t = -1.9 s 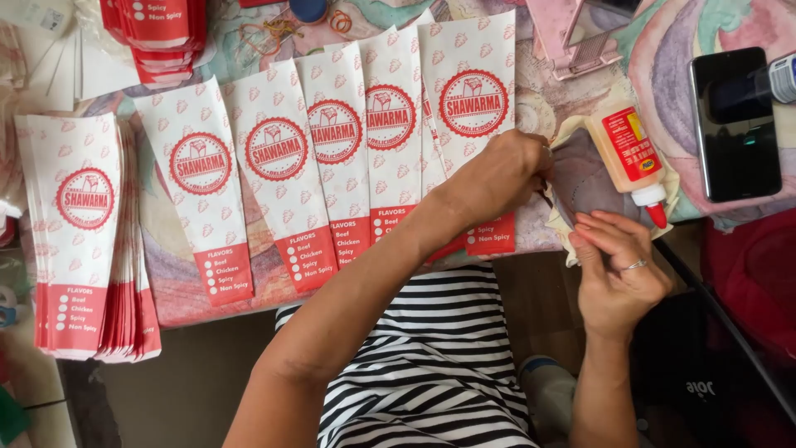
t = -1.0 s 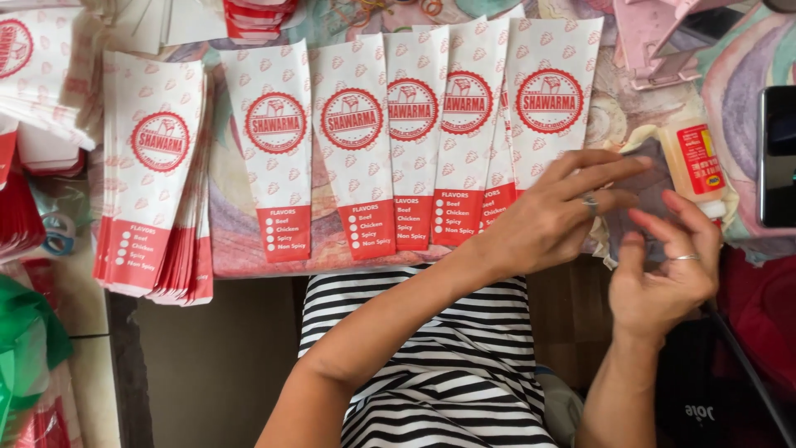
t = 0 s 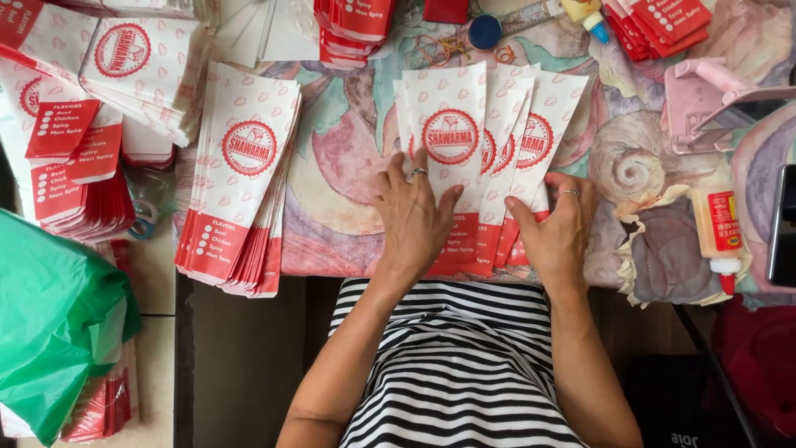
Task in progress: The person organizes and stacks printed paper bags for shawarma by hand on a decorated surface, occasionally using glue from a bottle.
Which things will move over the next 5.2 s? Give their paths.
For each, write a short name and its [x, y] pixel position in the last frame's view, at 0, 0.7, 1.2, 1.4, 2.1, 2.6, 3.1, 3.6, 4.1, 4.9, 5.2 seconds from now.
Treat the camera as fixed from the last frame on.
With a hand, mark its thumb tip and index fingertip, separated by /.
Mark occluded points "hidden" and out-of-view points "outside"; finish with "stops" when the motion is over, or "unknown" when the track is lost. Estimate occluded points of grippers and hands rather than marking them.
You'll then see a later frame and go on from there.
small stack of shawarma bags: [473, 168] [480, 158] [449, 181] [437, 181] [452, 202] [454, 196] [448, 200] [448, 200] [442, 204] [441, 201] [441, 195]
left hand: [458, 187]/[420, 151] [468, 178]/[426, 146] [421, 187]/[404, 143] [406, 188]/[386, 146] [372, 218]/[365, 161] [401, 215]/[384, 171] [400, 211]/[378, 164] [403, 210]/[375, 162] [405, 211]/[383, 163] [404, 206]/[387, 168] [402, 204]/[382, 166]
right hand: [508, 203]/[549, 177] [502, 222]/[508, 144] [494, 216]/[504, 171] [491, 259]/[535, 176] [537, 216]/[544, 209] [619, 215]/[596, 179] [552, 231]/[566, 227] [549, 227]/[613, 183] [562, 222]/[575, 189] [556, 215]/[566, 211] [555, 218]/[558, 219]

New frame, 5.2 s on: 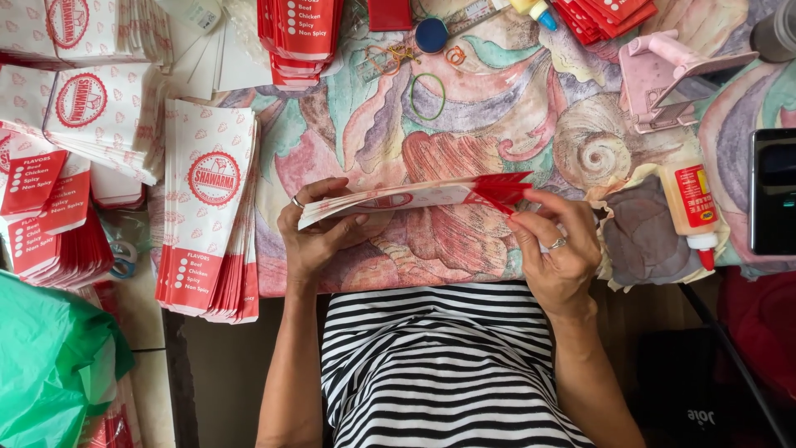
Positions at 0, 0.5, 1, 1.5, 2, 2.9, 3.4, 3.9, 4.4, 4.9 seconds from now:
right hand: [510, 214]/[513, 216] [499, 208]/[500, 207] [524, 210]/[529, 202] [524, 213]/[538, 184] [542, 197]/[546, 188] [528, 195]/[534, 190] [531, 211]/[537, 199] [512, 227]/[527, 198] [520, 210]/[531, 198] [519, 210]/[512, 193]

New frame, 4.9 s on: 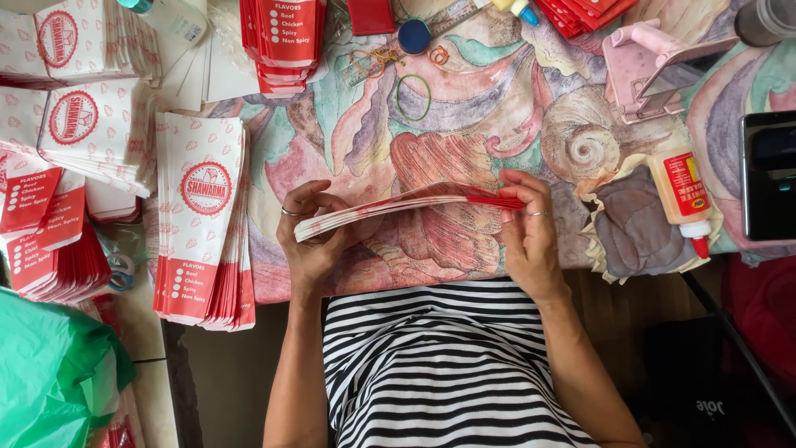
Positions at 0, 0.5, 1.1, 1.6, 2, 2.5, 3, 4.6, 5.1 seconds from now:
small stack of shawarma bags: [408, 203] [399, 228] [369, 280] [484, 287] [471, 303] [469, 270] [417, 221] [207, 215] [207, 215]
rubber-banded bundle of shawarma bags: [60, 127] [60, 127] [60, 127] [60, 127] [60, 127] [60, 127] [60, 127] [72, 127] [97, 126]
left hand: [355, 218]/[326, 185] [340, 233]/[315, 200] [510, 285]/[503, 259] [493, 286]/[490, 278] [476, 304]/[474, 296] [467, 282]/[454, 262] [341, 243]/[322, 218] [68, 139]/[47, 139] [77, 122]/[29, 138]
right hand: [509, 207]/[501, 190] [507, 220]/[512, 214] [498, 284]/[526, 236] [494, 288]/[500, 280] [488, 305]/[490, 298] [454, 289]/[447, 244] [520, 226]/[533, 217] unknown

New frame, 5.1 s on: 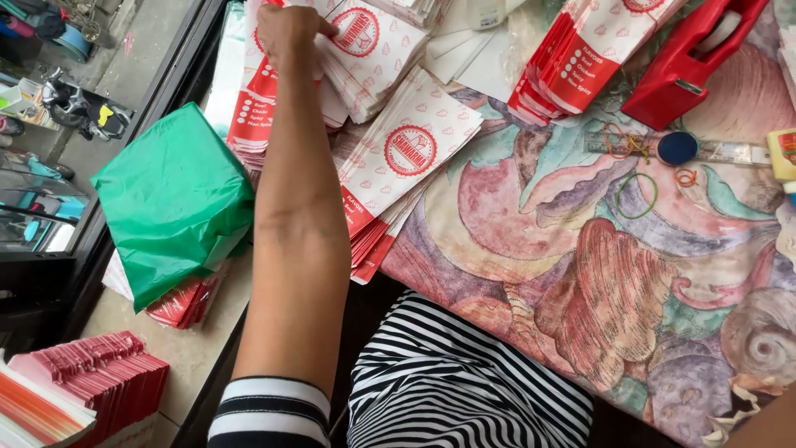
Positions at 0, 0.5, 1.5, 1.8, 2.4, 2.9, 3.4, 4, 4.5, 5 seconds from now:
rubber-banded bundle of shawarma bags: [348, 44] [406, 106] [616, 331] [626, 322] [643, 320] [632, 309] [599, 297] [623, 320] [665, 338] [682, 316]
handful of shawarma bags: hidden hidden hidden hidden hidden hidden hidden hidden [604, 332] [588, 376]

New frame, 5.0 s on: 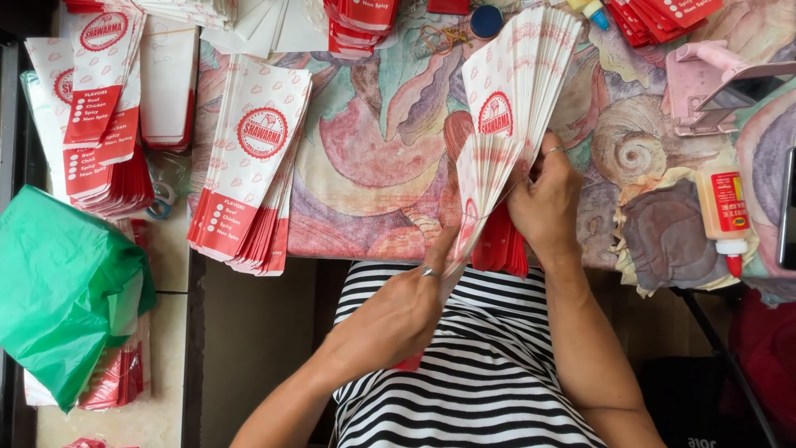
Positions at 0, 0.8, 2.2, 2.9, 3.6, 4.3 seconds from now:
rubber-banded bundle of shawarma bags: [516, 137] [436, 142] [396, 97] stops
handful of shawarma bags: [463, 224] [309, 212] [472, 154] [487, 149] [484, 148] [476, 142]
single shawarma bag: hidden hidden [515, 151] [570, 144] hidden hidden
left hand: [426, 305]/[448, 228] [318, 272]/[291, 234] [486, 198]/[451, 141] [512, 204]/[455, 131] [513, 200]/[445, 134] [496, 179]/[433, 140]
right hand: [509, 158]/[521, 153] [455, 187]/[460, 162] [526, 183]/[578, 151] [578, 159]/[593, 146] [537, 175]/[554, 172] [558, 171]/[578, 167]

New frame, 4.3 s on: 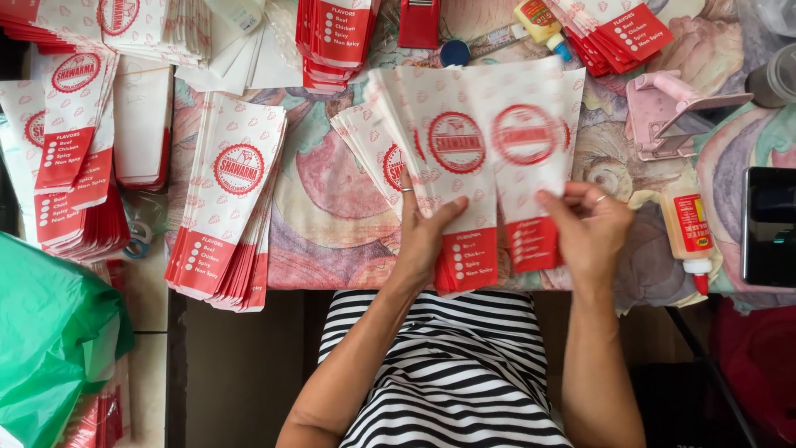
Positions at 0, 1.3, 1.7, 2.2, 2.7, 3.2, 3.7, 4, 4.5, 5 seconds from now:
handful of shawarma bags: [450, 174] [453, 181] [434, 179] [438, 180] [437, 180] [434, 182] [435, 183] [438, 184] [439, 186] [443, 188]
left hand: [470, 211]/[409, 171] [475, 219]/[404, 166] [461, 215]/[397, 168] [461, 216]/[404, 171] [453, 210]/[396, 170] [454, 212]/[400, 169] [455, 213]/[395, 174] [454, 208]/[406, 171] stops
right hand: [532, 197]/[551, 193] [515, 199]/[543, 192] [542, 191]/[582, 170] [543, 194]/[573, 181] [544, 191]/[565, 189] [544, 190]/[579, 177] [541, 188]/[567, 180] [525, 194]/[542, 194] [531, 188]/[546, 189] [539, 188]/[557, 188]

